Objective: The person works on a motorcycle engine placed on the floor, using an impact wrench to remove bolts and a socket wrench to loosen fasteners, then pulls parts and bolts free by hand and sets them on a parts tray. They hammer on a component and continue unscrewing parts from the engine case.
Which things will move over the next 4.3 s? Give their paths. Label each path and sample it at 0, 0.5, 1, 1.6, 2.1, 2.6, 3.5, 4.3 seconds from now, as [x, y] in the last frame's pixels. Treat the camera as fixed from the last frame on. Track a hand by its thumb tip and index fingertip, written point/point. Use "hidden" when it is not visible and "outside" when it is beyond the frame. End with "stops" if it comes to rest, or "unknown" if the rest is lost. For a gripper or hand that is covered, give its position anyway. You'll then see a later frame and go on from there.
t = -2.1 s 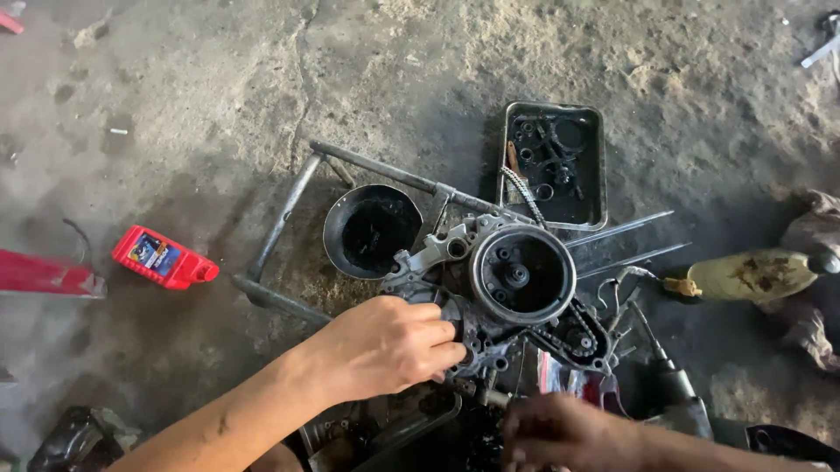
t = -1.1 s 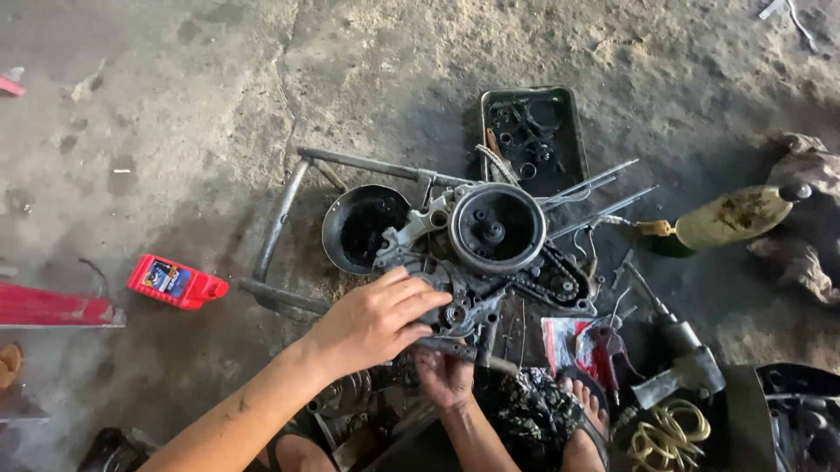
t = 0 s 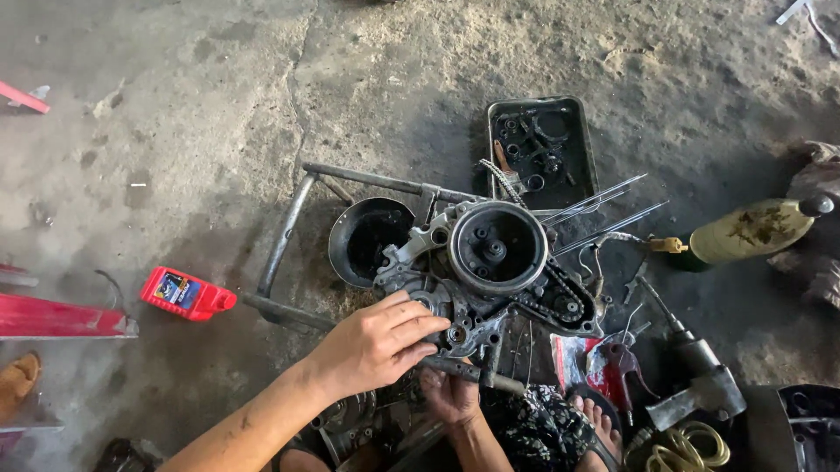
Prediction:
left hand: [433, 350]/[442, 326] [432, 352]/[441, 329] [432, 355]/[441, 331] [421, 352]/[452, 338] [426, 348]/[429, 346] [444, 340]/[436, 340] [440, 359]/[450, 348] [425, 348]/[444, 345]

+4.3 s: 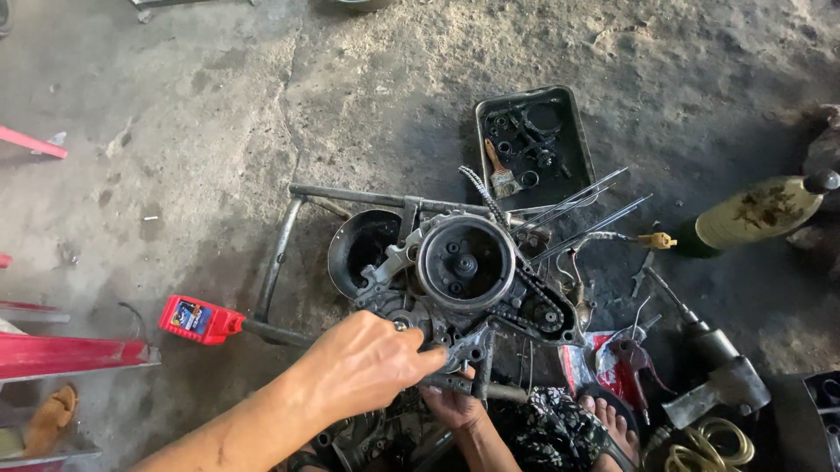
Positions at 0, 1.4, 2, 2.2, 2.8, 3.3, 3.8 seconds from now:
left hand: [403, 362]/[421, 358] [413, 439]/[412, 427] [415, 402]/[423, 378] [427, 367]/[418, 311] [450, 356]/[456, 322] [403, 332]/[379, 284] [401, 337]/[380, 290]
right hand: [461, 366]/[443, 355] [427, 380]/[404, 383] [442, 360]/[396, 333] [427, 338]/[417, 305] [476, 339]/[471, 327] [485, 371]/[468, 355] [485, 379]/[475, 366]

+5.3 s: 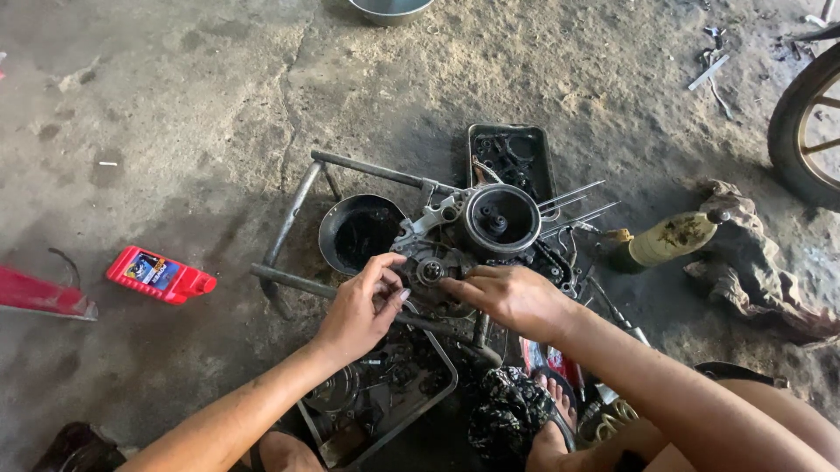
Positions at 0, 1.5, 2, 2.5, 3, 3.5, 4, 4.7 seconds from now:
bunch of metal wrenches: hidden hidden hidden [698, 449] [698, 449] [698, 449] [710, 459] [754, 466]
left hand: [406, 293]/[404, 259] outside unknown

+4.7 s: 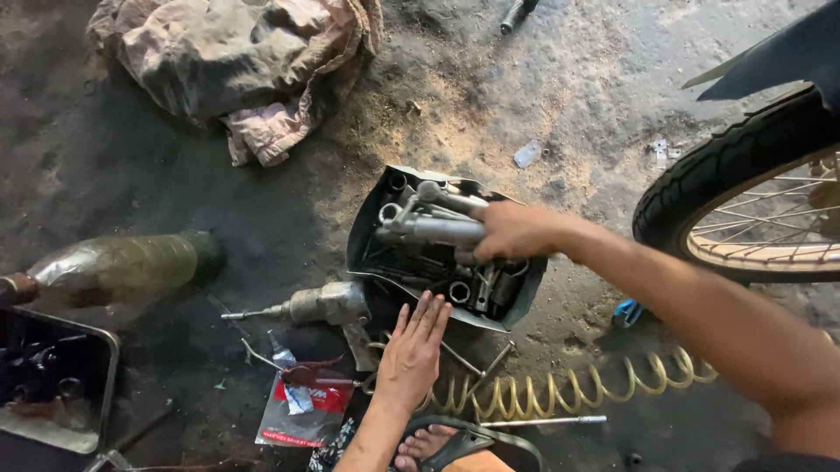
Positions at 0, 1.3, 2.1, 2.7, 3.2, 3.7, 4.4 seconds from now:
bunch of metal wrenches: [446, 227] [591, 334] [601, 331] stops
small dark socket bit: hidden hidden hidden hidden hidden [400, 273] [389, 353]
left hand: [430, 342]/[445, 302] [428, 349]/[441, 314] [429, 343]/[435, 326] [430, 346]/[434, 327] [431, 344]/[432, 323] [430, 339]/[422, 312] [375, 347]/[382, 344]
right hand: [477, 262]/[483, 239] [613, 353]/[606, 323] [480, 295]/[486, 288] [434, 285]/[431, 277] [392, 282]/[394, 279] [400, 281]/[398, 274] [400, 357]/[405, 345]

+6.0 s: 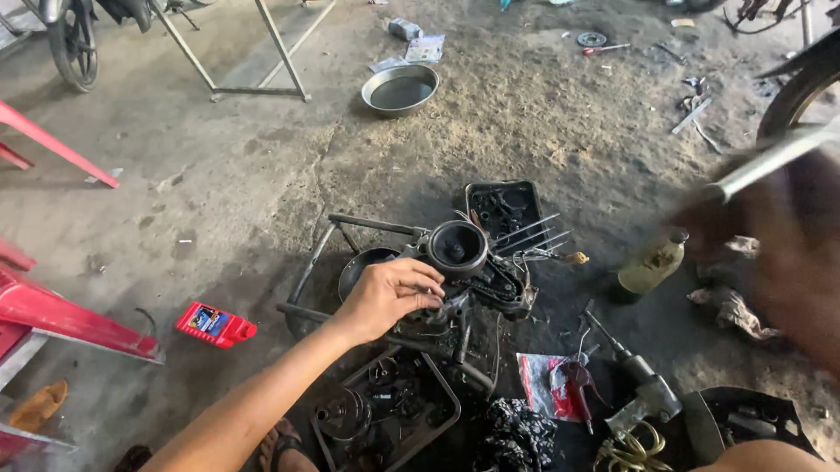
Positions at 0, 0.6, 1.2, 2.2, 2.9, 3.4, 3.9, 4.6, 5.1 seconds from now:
T-handle socket wrench: [768, 164] [498, 186] [488, 191] [448, 186] [423, 207] [404, 215] [416, 230] [419, 228] [422, 226]
small dark socket bit: [432, 291] [442, 317] [438, 310] [428, 301] [430, 301] hidden hidden hidden hidden
left hand: [436, 301]/[439, 292] [437, 322]/[438, 306] [440, 324]/[441, 308] [436, 316]/[436, 302] [437, 316]/[434, 304] [443, 311]/[435, 293] [438, 307]/[440, 285] stops
right hand: [751, 159]/[717, 191] [491, 174]/[484, 197] [472, 181]/[467, 195] [432, 199]/[431, 204] [408, 218]/[416, 215] [402, 245]/[404, 230] [406, 242]/[411, 226] [409, 245]/[420, 234] [412, 239]/[416, 232]

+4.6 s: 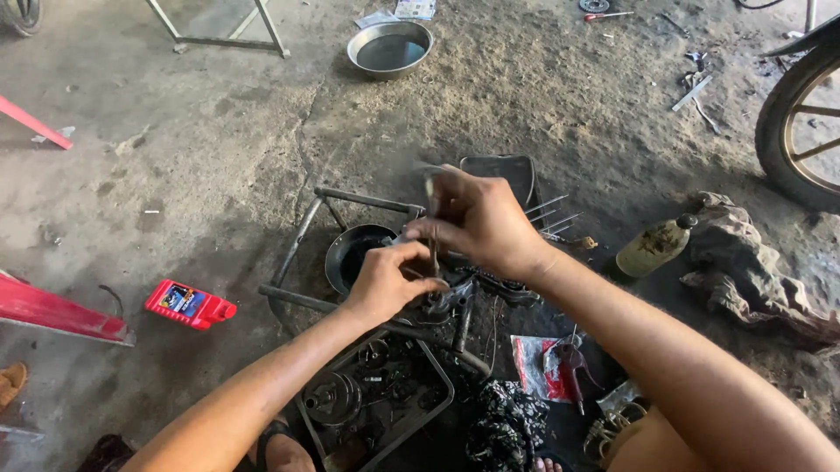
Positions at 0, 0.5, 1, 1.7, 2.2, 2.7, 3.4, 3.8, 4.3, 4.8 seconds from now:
T-handle socket wrench: [432, 205] [436, 203] [437, 198] [461, 212] [455, 206] [466, 251] [478, 239] [460, 235] [446, 229] [442, 233]
left hand: [441, 282]/[435, 261] [446, 284]/[438, 264] [444, 285]/[446, 275] [424, 322]/[421, 263] [438, 321]/[421, 269] [437, 318]/[425, 273] stops
right hand: [420, 223]/[433, 211] [425, 217]/[428, 210] [429, 217]/[415, 123] [444, 178]/[463, 179] [427, 168]/[414, 172] [445, 236]/[415, 210] [417, 224]/[452, 226] [406, 202]/[443, 220] [396, 191]/[439, 217] [402, 181]/[444, 213]

